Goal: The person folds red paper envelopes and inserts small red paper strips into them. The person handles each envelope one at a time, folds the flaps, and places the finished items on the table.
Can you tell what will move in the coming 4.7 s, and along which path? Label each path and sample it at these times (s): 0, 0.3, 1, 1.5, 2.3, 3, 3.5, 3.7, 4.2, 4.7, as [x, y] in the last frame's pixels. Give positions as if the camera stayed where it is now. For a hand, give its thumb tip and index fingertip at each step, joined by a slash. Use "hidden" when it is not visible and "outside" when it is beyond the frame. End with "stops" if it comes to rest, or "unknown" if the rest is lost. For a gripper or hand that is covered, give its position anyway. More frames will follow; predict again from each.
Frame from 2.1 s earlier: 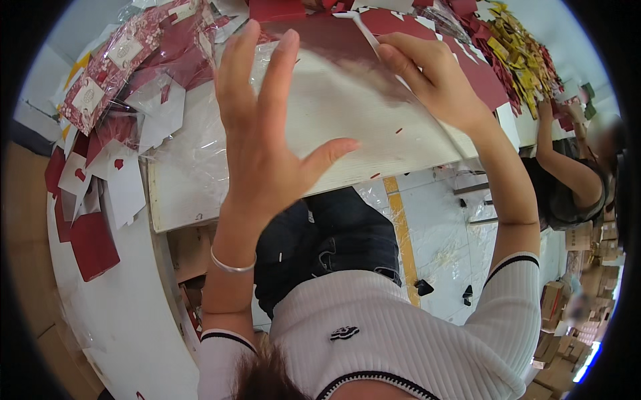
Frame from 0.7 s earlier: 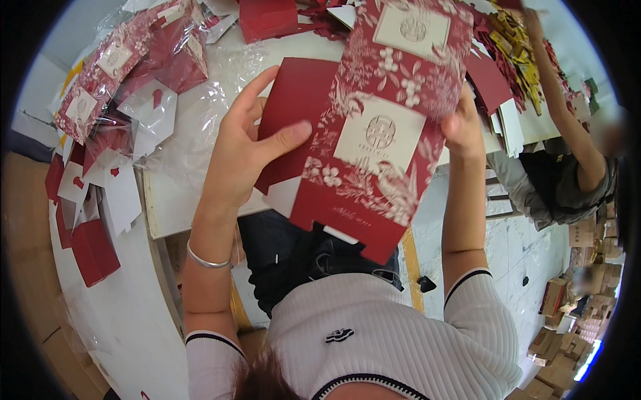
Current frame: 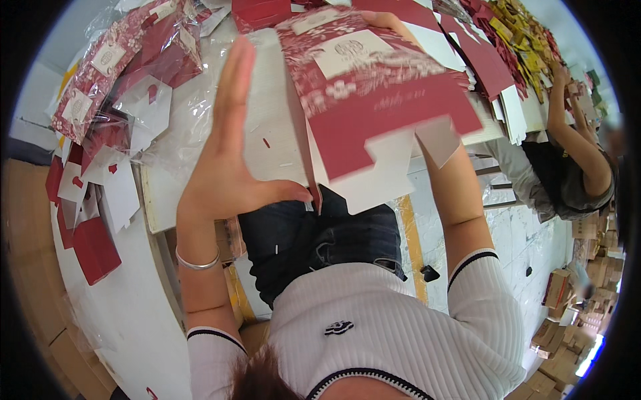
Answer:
red floral paper gift box: [366, 100] [327, 89] [300, 30] [286, 27] [336, 79] [309, 105] [316, 101] [318, 98] [317, 98] [266, 106]
left hand: [313, 180]/[250, 46] [321, 130]/[242, 37] [174, 157]/[157, 38] [176, 77]/[206, 21] [241, 119]/[240, 32] [267, 105]/[256, 81] [299, 105]/[278, 71] [300, 100]/[292, 75] [257, 103]/[250, 59] [274, 150]/[202, 94]
right hand: [368, 42]/[353, 22] [334, 27]/[316, 44] [350, 105]/[324, 28] [329, 83]/outside [387, 72]/[405, 17] [353, 110]/[347, 67] [363, 113]/[360, 70] [345, 107]/[350, 61] [360, 116]/[352, 87] [298, 148]/[307, 64]

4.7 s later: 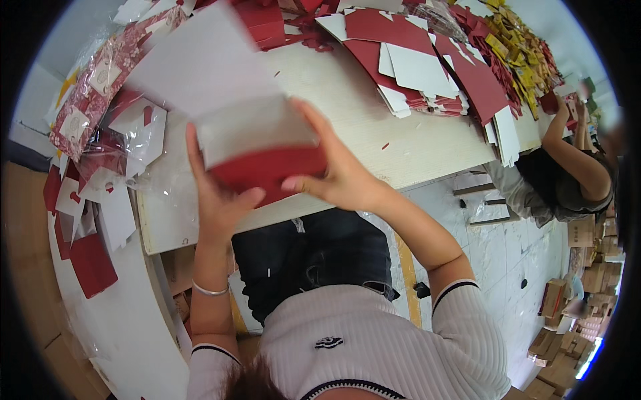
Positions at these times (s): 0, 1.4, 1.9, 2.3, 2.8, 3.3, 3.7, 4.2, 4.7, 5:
red floral paper gift box: [255, 140] [341, 181] [341, 181] [341, 181] [341, 181] [341, 181] [324, 165] [318, 165] [280, 184] [281, 199]
red paper handle strip: hidden [360, 57] [332, 134] [327, 130] [343, 171] [402, 222] [370, 166] [362, 199] [350, 216] [342, 228]
left hand: [263, 187]/[193, 126] [335, 98]/[339, 91] [322, 121]/[353, 104] [310, 129]/[346, 104] [339, 160]/[308, 73] [350, 223]/[365, 208] [317, 225]/[310, 216] [323, 199]/[322, 184] [295, 227]/[294, 214] [298, 234]/[300, 224]
right hand: [286, 183]/[294, 100] [441, 0]/outside [365, 174]/[352, 159] [347, 182]/[340, 163] [338, 182]/[336, 136] [372, 213]/[367, 202] [359, 156]/[352, 146] [352, 196]/[348, 178] [325, 220]/[326, 203] [321, 218]/[316, 203]

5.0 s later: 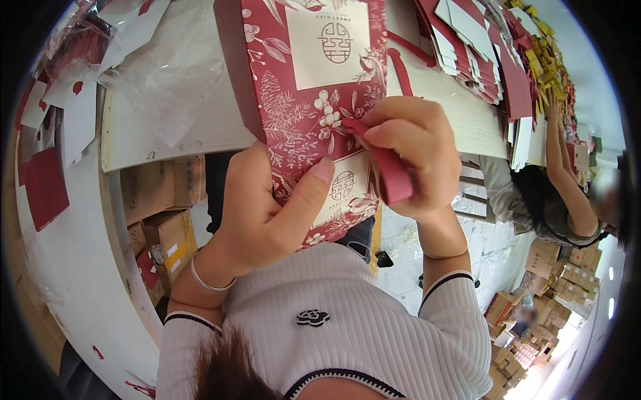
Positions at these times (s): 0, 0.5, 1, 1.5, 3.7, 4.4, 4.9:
red floral paper gift box: [312, 110] [311, 112] [337, 135] [335, 130] [334, 120] [332, 116] [349, 125]
red paper handle strip: [389, 170] [407, 164] [386, 139] [383, 125] [349, 90] [331, 93] [375, 116]
left hand: [325, 163]/[327, 152] [329, 175]/[324, 164] [305, 135]/[337, 116] [340, 155]/[344, 138] [343, 155]/[335, 113] [311, 139]/[309, 110] [347, 147]/[347, 125]
right hand: [358, 150]/[369, 126] [364, 145]/[367, 116] [361, 122]/[359, 109] [364, 122]/[357, 108] [369, 116]/[357, 132] [377, 86]/[349, 96] [378, 108]/[374, 91]

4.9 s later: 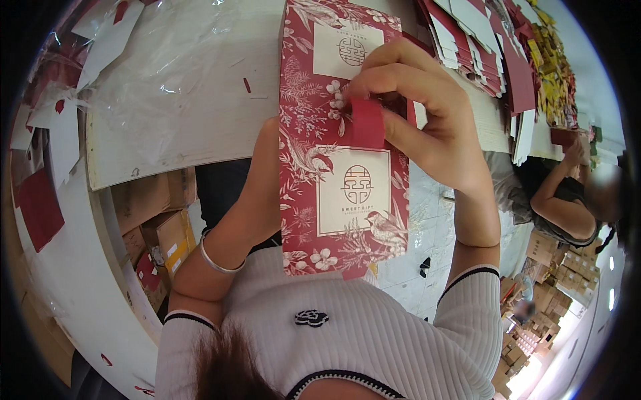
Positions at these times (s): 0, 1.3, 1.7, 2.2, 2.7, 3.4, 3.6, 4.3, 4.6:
red floral paper gift box: [339, 130] [336, 124] [331, 121] [318, 104] [282, 24] [319, 33] [334, 36] outside outside
red floral paper gift box: [463, 25] [463, 25] [463, 25] [463, 25] [463, 25] [463, 25] [463, 25] [450, 3] outside
red paper handle strip: [367, 122] [366, 106] [361, 70] [323, 8] outside outside outside hidden hidden
left hand: [336, 155]/[336, 128] [358, 160]/[348, 125] [336, 142]/[318, 124] [296, 74]/[284, 38] outside outside outside [307, 43]/[320, 28] [367, 45]/outside
right hand: [370, 112]/[364, 93] [368, 92]/[354, 83] [359, 91]/[357, 80] outside [394, 132]/outside [411, 129]/outside [455, 48]/outside [456, 39]/[461, 20] [538, 60]/[540, 55]

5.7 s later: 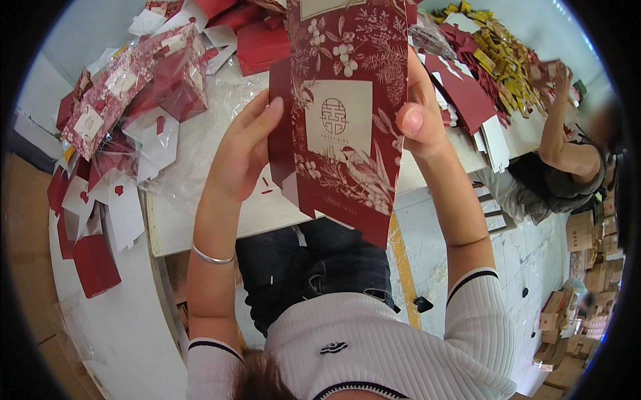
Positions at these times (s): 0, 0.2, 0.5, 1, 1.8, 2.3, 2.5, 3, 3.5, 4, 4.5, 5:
red floral paper gift box: [340, 120] [341, 126] [335, 129] [274, 126] [312, 118] [220, 68] [273, 97] [295, 137] [287, 159] [277, 160] [278, 164] [275, 157]
left hand: [281, 102]/[298, 89] [291, 113]/[303, 98] [232, 99]/[284, 96] [236, 106]/[264, 106] [285, 96]/outside [250, 103]/[177, 44] [261, 139]/[203, 76] [253, 153]/[231, 101] [256, 172]/[238, 120] [250, 160]/[238, 139] [264, 162]/[253, 130] [265, 165]/[264, 142]
right hand: [406, 118]/[359, 32] [381, 140]/[350, 36] [378, 116]/[340, 69] [356, 126]/[329, 71] [353, 23]/[263, 28] [362, 48]/outside [324, 129]/outside [329, 127]/[341, 86] [320, 149]/[329, 107] [310, 147]/[306, 116] [304, 157]/[289, 129] [305, 155]/[288, 138]

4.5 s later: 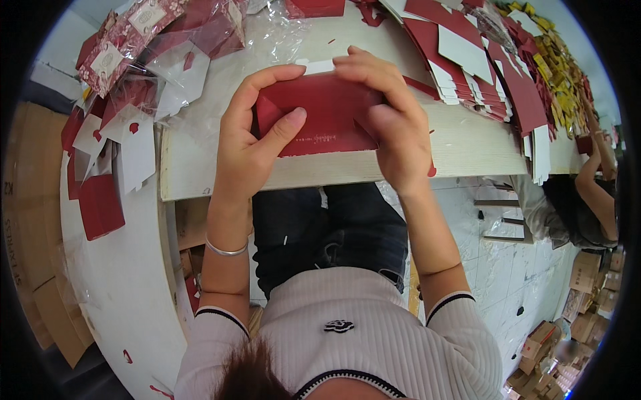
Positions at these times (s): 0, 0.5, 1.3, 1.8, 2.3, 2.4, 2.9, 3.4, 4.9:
red floral paper gift box: [320, 115] [317, 106] [319, 93] [373, 112] [370, 86] [370, 86] [370, 86] [370, 86] [358, 95]
red paper handle strip: [432, 167] [432, 167] [432, 167] [417, 73] [361, 121] [372, 136] [384, 133] [393, 116] [375, 134]
left hand: [302, 110]/[296, 72] [303, 114]/[305, 87] [329, 154]/[236, 85] [297, 120]/[328, 103] [363, 145]/[348, 99] [346, 135]/[347, 113] [380, 147]/[365, 110] [367, 122]/[365, 120] [372, 133]/[375, 108]
right hand: [351, 112]/[341, 76] [351, 112]/[336, 87] [416, 124]/[430, 115] [423, 96]/[417, 98] [383, 148]/[378, 132] [377, 152]/[372, 140] [389, 119]/[377, 108] [397, 101]/[392, 84] [393, 133]/[385, 125]

